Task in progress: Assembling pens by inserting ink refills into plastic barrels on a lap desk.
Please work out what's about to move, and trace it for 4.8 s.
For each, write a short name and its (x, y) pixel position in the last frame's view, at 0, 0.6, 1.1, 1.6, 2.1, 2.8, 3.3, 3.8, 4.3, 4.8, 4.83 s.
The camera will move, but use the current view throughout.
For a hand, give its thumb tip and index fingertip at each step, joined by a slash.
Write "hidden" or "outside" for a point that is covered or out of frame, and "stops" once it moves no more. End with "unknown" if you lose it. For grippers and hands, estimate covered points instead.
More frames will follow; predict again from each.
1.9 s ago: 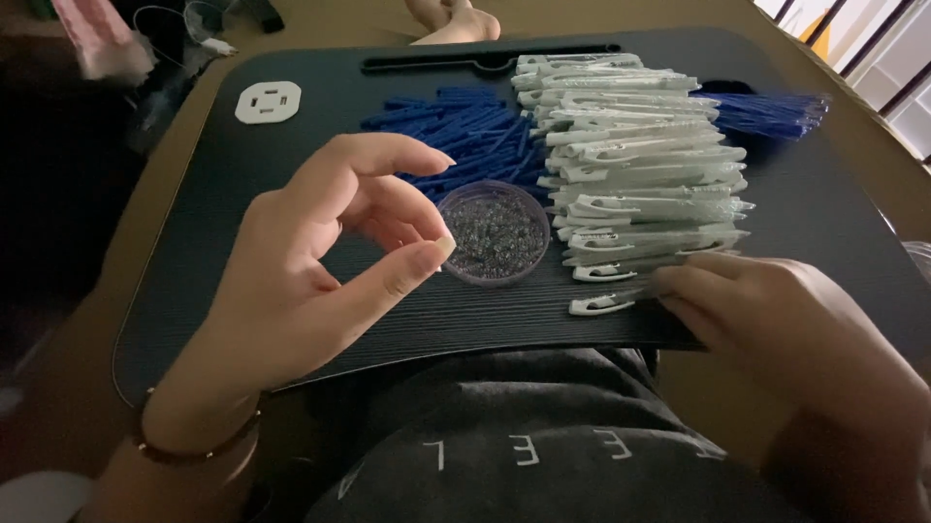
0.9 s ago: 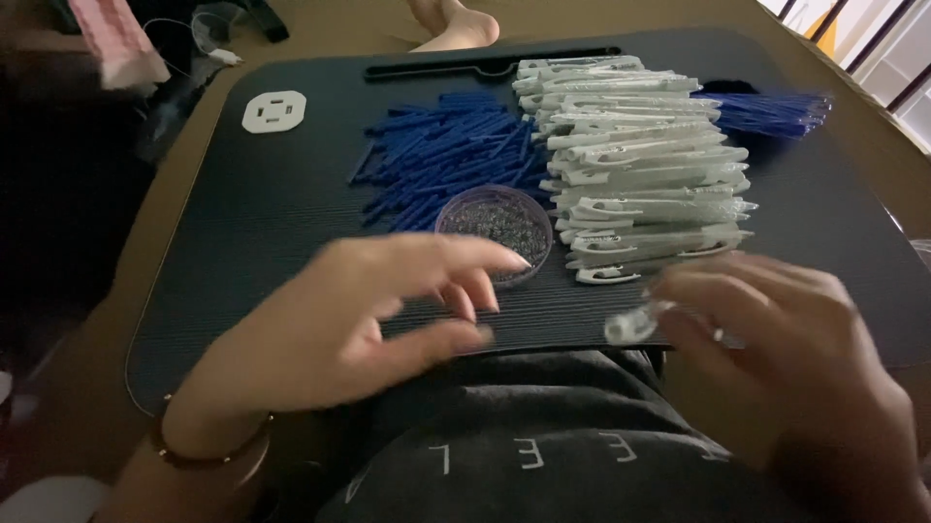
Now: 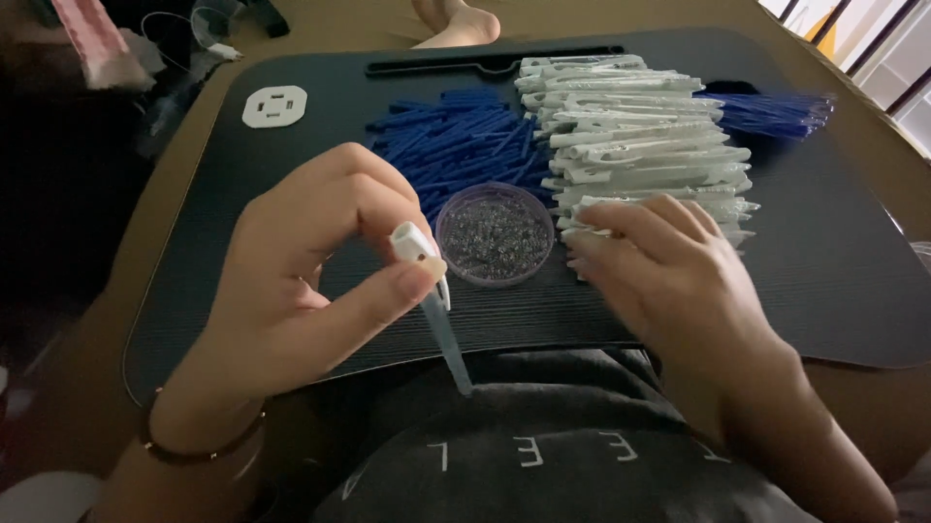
clear pen barrel with white clip: (433, 302) (418, 290) (448, 255) (451, 256) (451, 257) (449, 258) (450, 259) (455, 268) (482, 306) (484, 317) (484, 317)
clear pen barrel with white clip: hidden (722, 285) (579, 329) stops
left hand: (439, 276)/(426, 262) (425, 259)/(414, 243) (457, 264)/(459, 251) (463, 271)/(461, 256) (464, 276)/(463, 256) (462, 275)/(458, 256) (463, 275)/(458, 260) (466, 283)/(467, 270) (478, 322)/(496, 307) (478, 335)/(496, 326) (479, 337)/(496, 328)
right hand: (587, 260)/(580, 245) (561, 247)/(566, 241) (563, 244)/(559, 238) (554, 233)/(548, 231) (550, 237)/(544, 234) (525, 355)/(513, 349) (535, 398)/(500, 373) (540, 378)/(524, 359) (533, 317)/(529, 303) (508, 347)/(525, 324) (501, 354)/(523, 327)

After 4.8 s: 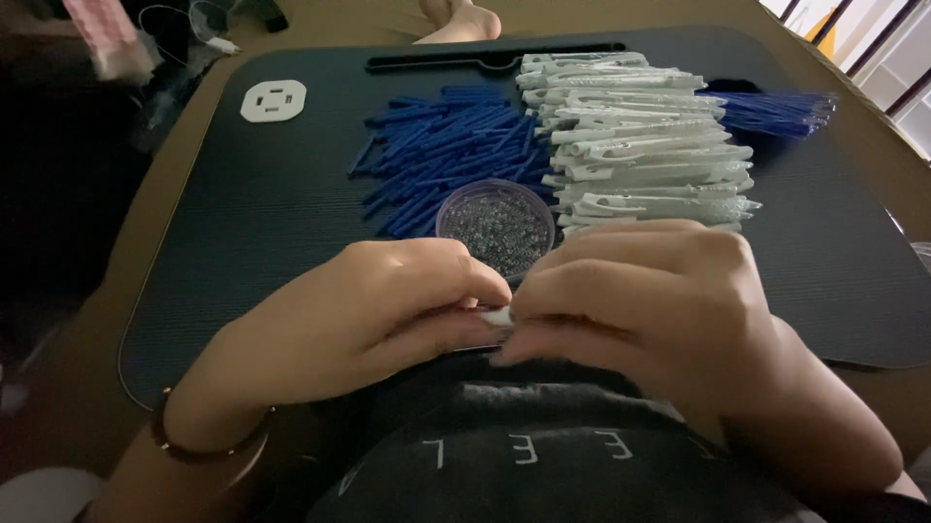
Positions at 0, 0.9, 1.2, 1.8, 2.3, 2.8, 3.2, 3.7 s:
clear pen barrel with white clip: (487, 314) (459, 290) (458, 290) (459, 291) (458, 289) (458, 289) (456, 285) (447, 242)
clear pen barrel with white clip: (581, 327) (581, 327) (581, 327) (581, 327) (581, 327) (645, 327) (650, 294) (664, 297)
left hand: (482, 334)/(499, 325) (481, 304)/(488, 284) (480, 304)/(489, 285) (481, 304)/(490, 287) (480, 302)/(487, 287) (478, 302)/(485, 289) (478, 298)/(484, 283) (455, 259)/(462, 248)
right hand: (504, 351)/(527, 324) (578, 262)/(580, 270) (574, 280)/(570, 287) (571, 295)/(553, 288) (532, 241)/(520, 197) (669, 340)/(670, 323) (684, 302)/(681, 276) (548, 144)/(561, 156)

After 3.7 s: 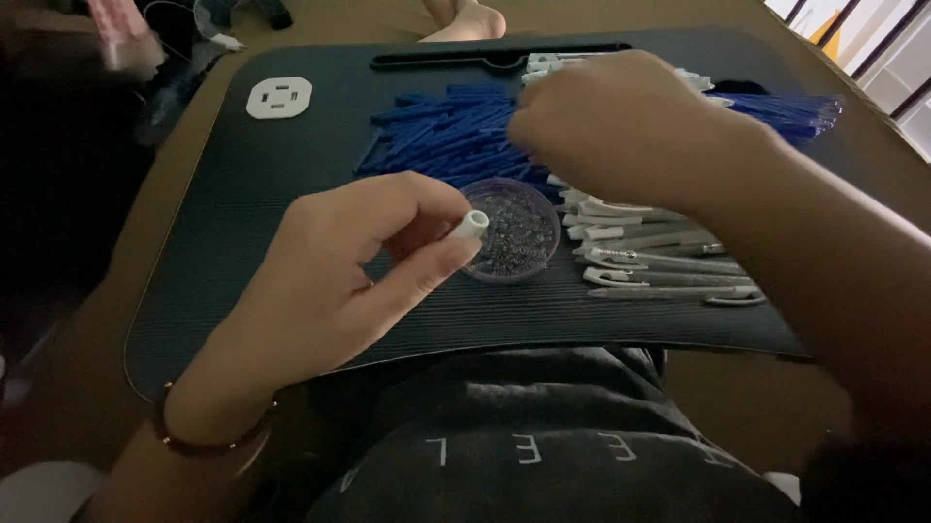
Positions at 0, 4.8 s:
clear pen barrel with white clip: (458, 237) (444, 281)
left hand: (467, 254)/(473, 243) (471, 279)/(468, 250)

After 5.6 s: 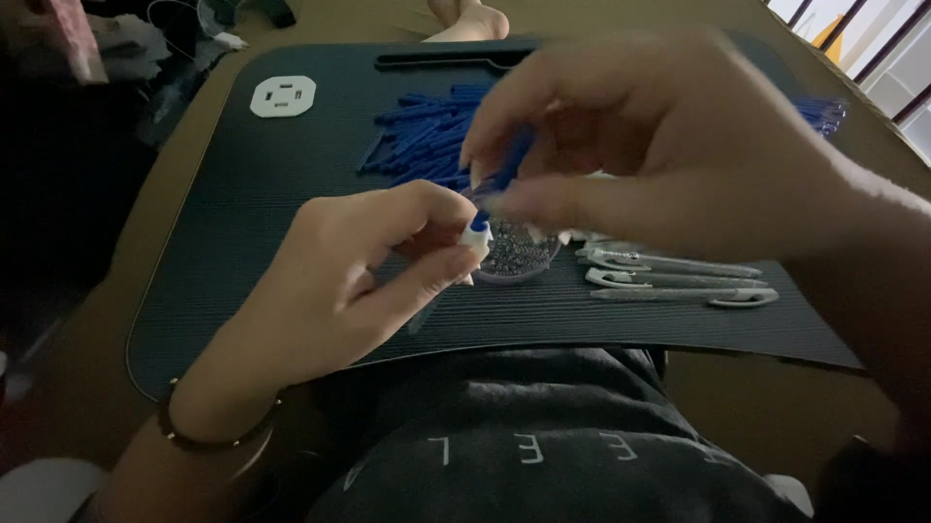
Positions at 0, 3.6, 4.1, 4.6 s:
left hand: (474, 266)/(472, 251) (444, 249)/(461, 180) (442, 249)/(458, 181) (452, 262)/(464, 193)

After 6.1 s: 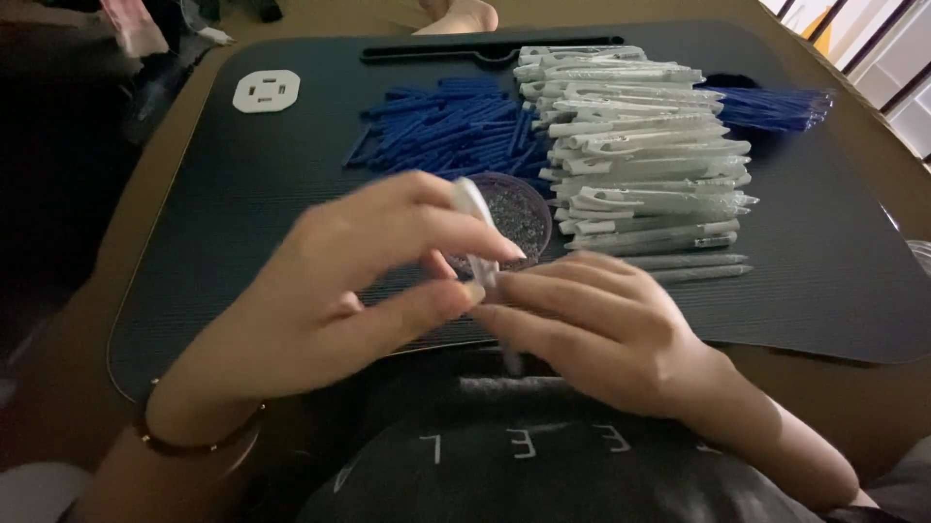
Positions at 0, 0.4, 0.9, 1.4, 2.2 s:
clear pen barrel with white clip: (487, 273) (415, 237) (444, 233) (445, 240) (458, 262)
left hand: (468, 293)/(503, 265) (426, 224)/(449, 193) (455, 254)/(473, 180) (459, 262)/(480, 212) (465, 287)/(485, 249)
right hand: (505, 336)/(491, 316) (543, 273)/(538, 257) (546, 268)/(540, 262) (557, 237)/(547, 238) (575, 240)/(571, 263)

